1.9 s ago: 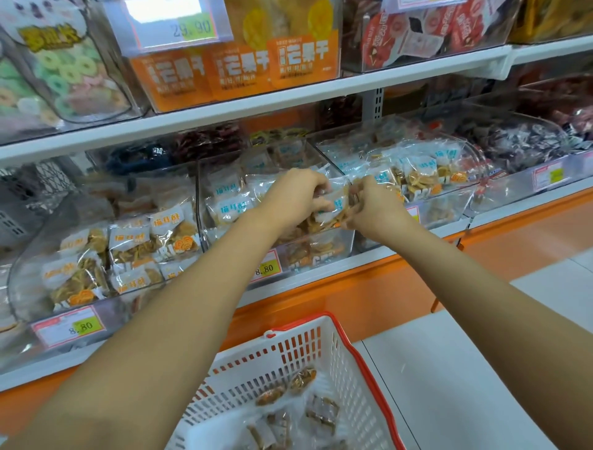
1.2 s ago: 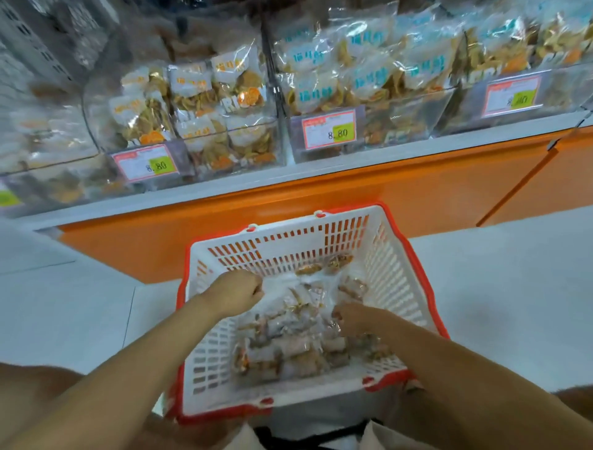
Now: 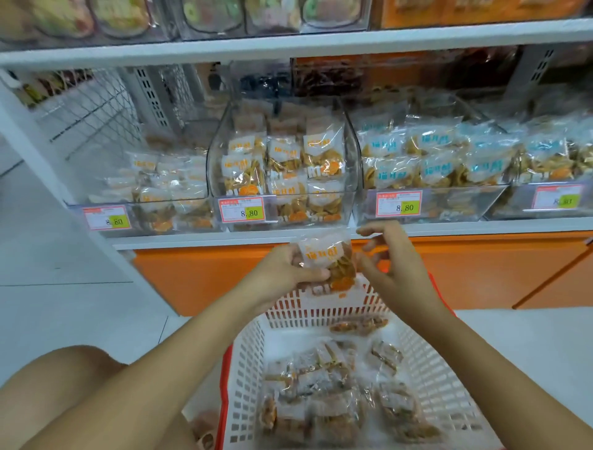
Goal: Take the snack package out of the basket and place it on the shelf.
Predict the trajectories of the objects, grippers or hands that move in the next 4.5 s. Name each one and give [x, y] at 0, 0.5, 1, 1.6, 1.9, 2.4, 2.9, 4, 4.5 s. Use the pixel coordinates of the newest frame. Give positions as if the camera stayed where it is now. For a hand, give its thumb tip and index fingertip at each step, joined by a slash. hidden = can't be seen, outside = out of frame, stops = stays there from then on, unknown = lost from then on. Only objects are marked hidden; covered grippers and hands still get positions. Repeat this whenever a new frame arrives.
orange-label snack packet: [327, 264] [308, 145] [283, 176] stops
blue-label snack packet: hidden hidden hidden hidden [280, 370] [296, 250] [381, 217] outside outside
left hand: [327, 276]/[328, 253] [261, 196]/[255, 172] [262, 222]/[264, 209] [243, 342]/[235, 351] [257, 331]/[238, 342] [284, 265]/[284, 248] [366, 213]/[363, 206] outside outside
right hand: [354, 253]/[357, 232] [307, 144]/[308, 119] [281, 172]/[299, 161] [302, 425]/[299, 415] [291, 378]/[295, 367] [348, 240]/[332, 224] [390, 238]/[380, 214] outside outside

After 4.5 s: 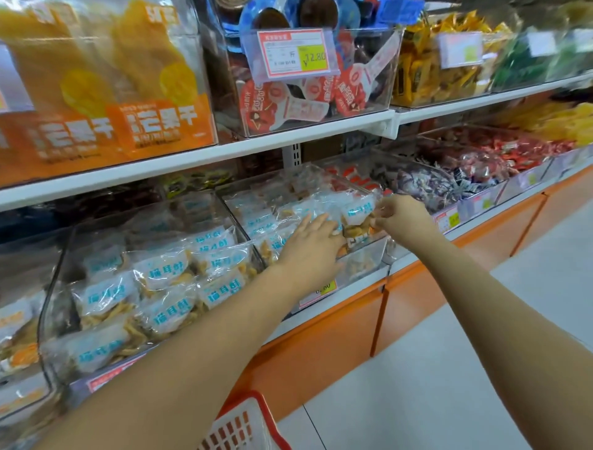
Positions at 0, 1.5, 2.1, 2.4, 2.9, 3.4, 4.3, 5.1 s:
left hand: [346, 255]/[347, 232] outside outside outside outside outside outside outside
right hand: [376, 220]/[377, 211] outside outside outside outside outside outside outside

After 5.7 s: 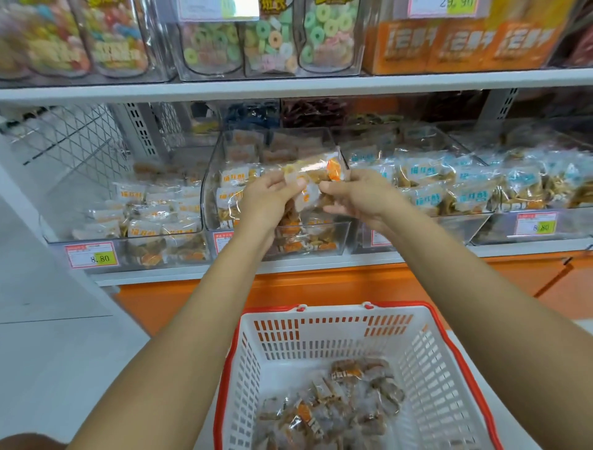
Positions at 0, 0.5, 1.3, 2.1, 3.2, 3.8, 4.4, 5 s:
orange-label snack packet: [315, 176] [332, 201] [325, 211] stops
orange-label snack packet: hidden hidden hidden [315, 385] [168, 250] [142, 145] [134, 156] [134, 154]
left hand: [304, 179]/[294, 175] [334, 188]/[336, 180] [295, 320]/[281, 329] [266, 365]/[270, 346] [149, 217]/[141, 233] [102, 221]/[111, 227] [100, 213]/[106, 220] [220, 385]/[234, 369]
right hand: [318, 186]/[324, 185] [354, 292]/[363, 302] [322, 389]/[334, 393] [315, 390]/[315, 386] [149, 261]/[144, 223] [136, 140]/[146, 143] [129, 153]/[149, 157] [278, 372]/[284, 369]

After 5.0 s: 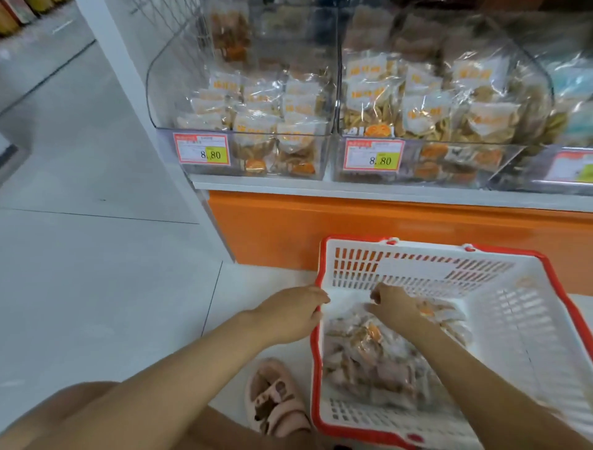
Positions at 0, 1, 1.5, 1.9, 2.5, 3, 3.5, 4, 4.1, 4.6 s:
orange-label snack packet: hidden [294, 68] [279, 35] [269, 39] stops
orange-label snack packet: hidden hidden hidden hidden hidden hidden [391, 315] [342, 150] [321, 121] [301, 26]
left hand: [322, 307]/[331, 294] [262, 81]/[262, 85] [216, 102]/[225, 108] [226, 96]/[229, 96] [327, 284]/[331, 282] [323, 291]/[329, 292] [352, 295]/[342, 273] [341, 180]/[344, 167] [321, 154]/[322, 144] [260, 105]/[265, 95]
right hand: [365, 303]/[370, 301] [298, 78]/[310, 94] [291, 18]/[301, 28] [282, 19]/[305, 11] [376, 277]/[380, 279] [374, 335]/[355, 302] [395, 312]/[385, 298] [355, 139]/[347, 115] [327, 117]/[331, 88] [316, 11]/outside

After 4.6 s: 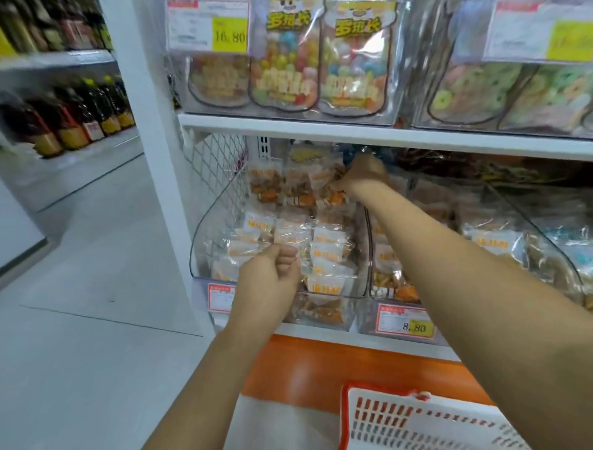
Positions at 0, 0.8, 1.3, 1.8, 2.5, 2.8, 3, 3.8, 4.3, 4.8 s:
orange-label snack packet: [328, 183] [336, 187] [341, 183] [337, 187] stops
orange-label snack packet: hidden hidden hidden hidden hidden outside [385, 397] [297, 265] [272, 191] [264, 190]
left hand: [292, 260]/[298, 251] [288, 262]/[298, 254] [289, 264]/[299, 255] [358, 427]/[347, 447] outside outside/[375, 447] [394, 415]/[394, 411] [269, 234]/[268, 272] [234, 261]/[243, 250] [251, 271]/[252, 258]
right hand: [342, 176]/[356, 166] [329, 187]/[321, 184] [325, 186]/[323, 175] [380, 407]/[389, 419] outside outside outside/[394, 416] [310, 288]/[313, 293] [267, 192]/[273, 195] [281, 202]/[280, 201]

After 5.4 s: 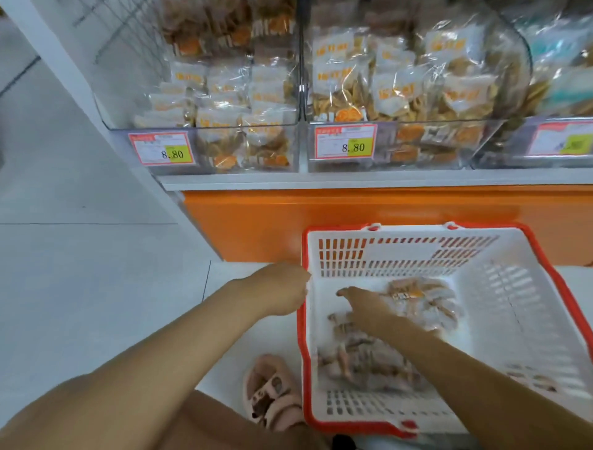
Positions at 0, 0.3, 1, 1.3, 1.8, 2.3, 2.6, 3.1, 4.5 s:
orange-label snack packet: hidden hidden [361, 321] [357, 243] [307, 117] outside [226, 6] [229, 11] [229, 11]
left hand: [303, 283]/[309, 284] [302, 284]/[301, 287] [314, 293]/[313, 292] [357, 243]/[340, 262] [293, 117]/[292, 97] [182, 90]/[192, 87] [190, 97]/[198, 93] [223, 97]/[233, 127] [362, 175]/[369, 190]
right hand: [349, 310]/[338, 290] [347, 341]/[343, 310] [367, 324]/[367, 320] [375, 258]/[374, 244] [309, 115]/[300, 80] [229, 2]/[236, 2] [234, 9]/[252, 7] [244, 33]/[248, 61] [379, 211]/[364, 201]

